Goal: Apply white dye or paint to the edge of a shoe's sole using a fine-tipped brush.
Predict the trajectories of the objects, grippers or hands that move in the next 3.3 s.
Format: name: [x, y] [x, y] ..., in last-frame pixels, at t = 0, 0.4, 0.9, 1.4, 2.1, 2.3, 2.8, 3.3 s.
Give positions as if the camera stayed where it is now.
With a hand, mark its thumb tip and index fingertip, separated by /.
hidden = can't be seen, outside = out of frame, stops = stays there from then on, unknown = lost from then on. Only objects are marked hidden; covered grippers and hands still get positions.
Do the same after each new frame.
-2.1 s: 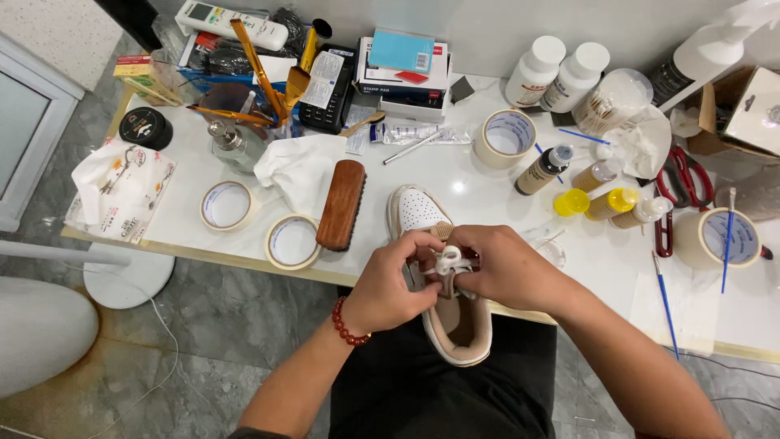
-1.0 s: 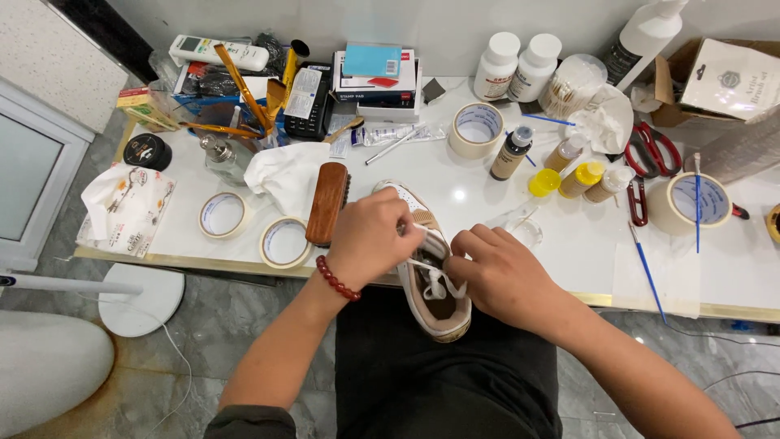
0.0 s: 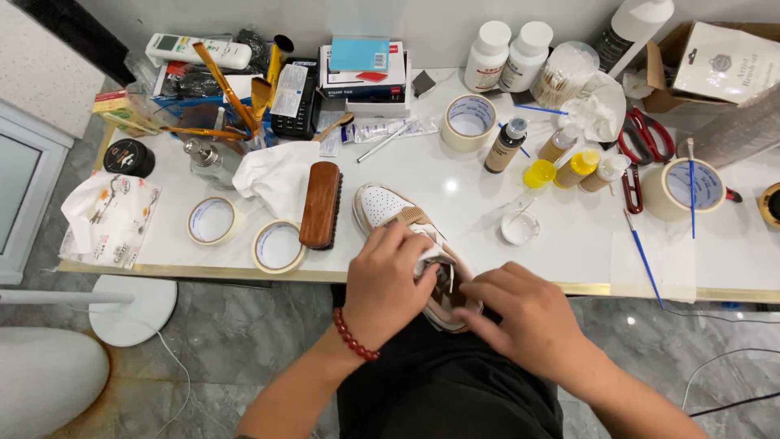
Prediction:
white and tan sneaker: [412, 250] [419, 255] [408, 278] [420, 280] [421, 295] [419, 293] [420, 280] [443, 284]
left hand: [433, 265]/[428, 248] [418, 287]/[378, 235] [355, 291]/[358, 276] [365, 290]/[365, 274] [371, 299]/[369, 283] [373, 299]/[368, 278] [353, 333]/[373, 315] [377, 390]/[371, 279]
right hand: [463, 311]/[471, 292] [434, 355]/[431, 330] [492, 343]/[499, 320] [472, 321]/[454, 279] [475, 317]/[454, 273] [475, 308]/[455, 269] [472, 313]/[455, 262] [471, 326]/[462, 280]

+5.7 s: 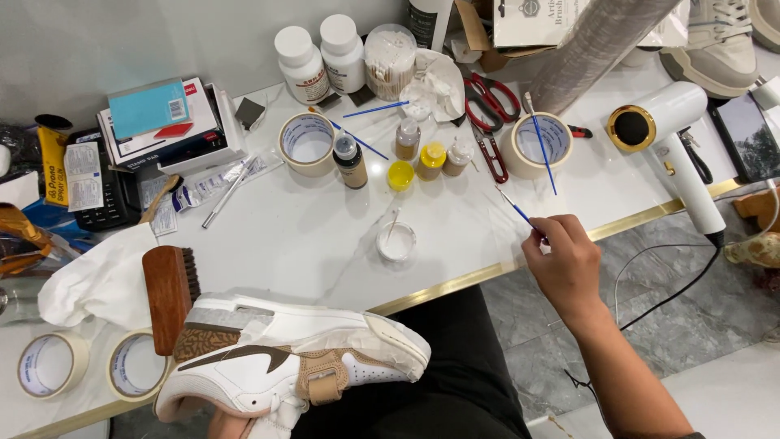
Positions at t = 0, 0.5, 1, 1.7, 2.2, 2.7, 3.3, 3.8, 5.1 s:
white and tan sneaker: hidden hidden hidden [280, 337] [290, 319] [291, 315] [295, 306] stops
blue fine-tipped paintbrush: [526, 219] [554, 249] [571, 237] [539, 209] [550, 194] [553, 221] [414, 151] [399, 153] [425, 166]
right hand: [534, 232]/[533, 221] [553, 261]/[551, 252] [552, 239]/[543, 228] [528, 205]/[525, 205] [538, 197]/[532, 206] [534, 220]/[529, 222] [404, 159]/[413, 158] [390, 160]/[399, 160] [414, 172]/[423, 173]

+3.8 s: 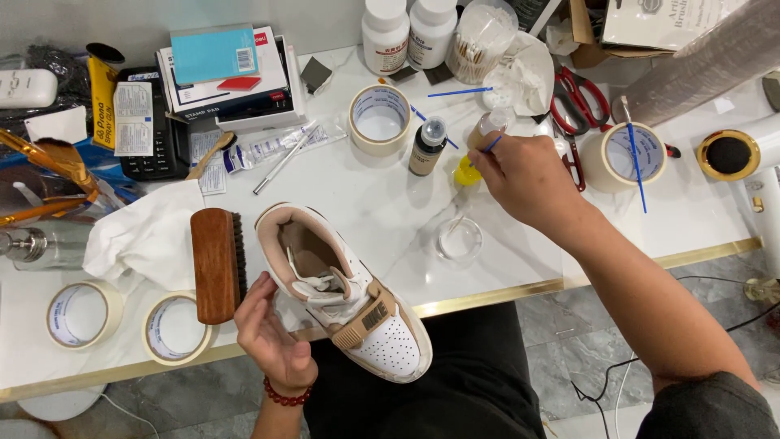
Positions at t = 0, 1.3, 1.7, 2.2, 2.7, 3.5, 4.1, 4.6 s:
white and tan sneaker: [342, 294] [342, 294] [342, 294] [342, 294] [342, 294] [343, 285] [339, 279] [335, 279]
blue fine-tipped paintbrush: [490, 146] [514, 165] [517, 167] [517, 167] [518, 164] [511, 176] [513, 175] [538, 162]
left hand: [303, 334]/[265, 295] [287, 343]/[251, 299] [290, 343]/[255, 301] [289, 345]/[258, 302] [287, 340]/[252, 299] [307, 297]/[304, 274] [325, 298]/[315, 275] [318, 297]/[314, 278]
right hand: [475, 151]/[482, 153] [499, 169]/[505, 171] [501, 171]/[505, 170] [501, 170]/[509, 174] [503, 167]/[507, 170] [498, 184]/[503, 176] [494, 172]/[500, 171] [514, 159]/[518, 164]

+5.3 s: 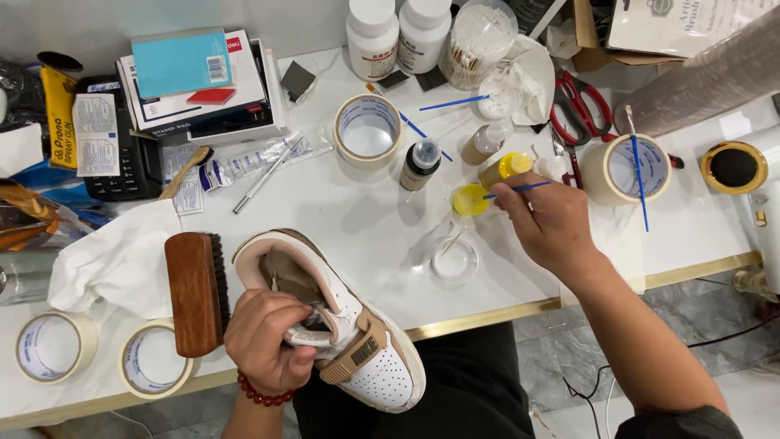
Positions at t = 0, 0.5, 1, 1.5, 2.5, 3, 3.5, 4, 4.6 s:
white and tan sneaker: [331, 322] [352, 348] [347, 350] [340, 332] [338, 315] [337, 319] stops
blue fine-tipped paintbrush: [514, 190] [515, 195] [536, 204] [587, 194] [648, 303] [673, 261] [672, 293] [675, 267] [638, 271]
left hand: [310, 347]/[305, 309] [456, 251]/[464, 231] [350, 308]/[323, 282] [319, 334]/[312, 285] [310, 327]/[298, 283] [309, 328]/[299, 287] [312, 331]/[303, 290] [311, 329]/[303, 289] [308, 323]/[303, 288]
right hand: [496, 189]/[499, 188] [499, 201]/[502, 197] [523, 206]/[519, 204] [573, 196]/[560, 196] [642, 297]/[638, 296] [669, 252]/[656, 255] [662, 286]/[650, 284] [666, 258]/[653, 262] [633, 265]/[621, 271]

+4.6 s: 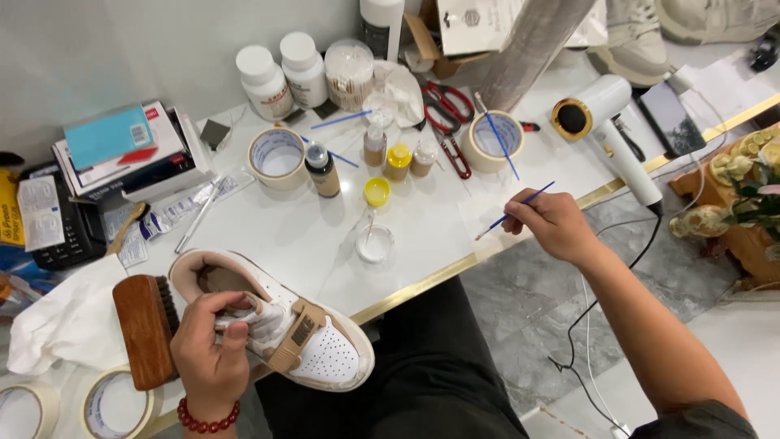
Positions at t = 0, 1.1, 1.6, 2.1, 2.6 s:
white and tan sneaker: [278, 322] [278, 312] [278, 287] [280, 289] [277, 301]
blue fine-tipped paintbrush: [516, 210] [512, 204] [526, 225] [532, 213] [530, 229]
left hand: [240, 314]/[238, 298] [237, 290]/[238, 277] [240, 278]/[236, 262] [241, 280]/[237, 265] [239, 285]/[239, 273]
right hand: [509, 206]/[506, 215] [510, 197]/[507, 207] [521, 228]/[519, 227] [531, 207]/[525, 219] [526, 227]/[522, 229]

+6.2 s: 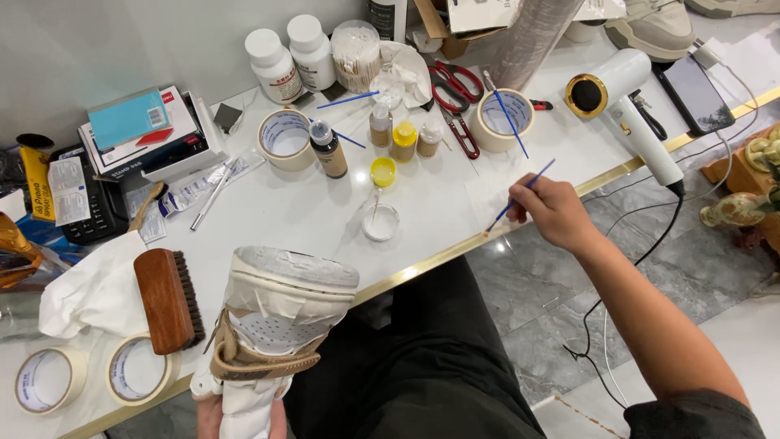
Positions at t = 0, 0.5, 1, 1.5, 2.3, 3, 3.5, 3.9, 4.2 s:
white and tan sneaker: hidden hidden hidden [270, 319] [267, 309] [251, 310] [242, 318] [245, 311] [264, 307]
blue fine-tipped paintbrush: [520, 195] [511, 178] [471, 208] [398, 213] [411, 201] [421, 200] [416, 210] [420, 202] [454, 195]
right hand: [516, 191]/[511, 201] [506, 175]/[503, 182] [465, 202]/[459, 204] [389, 217]/[392, 216] [399, 201]/[404, 205] [410, 200]/[414, 205] [407, 210]/[408, 211] [407, 204]/[409, 209] [448, 194]/[444, 201]

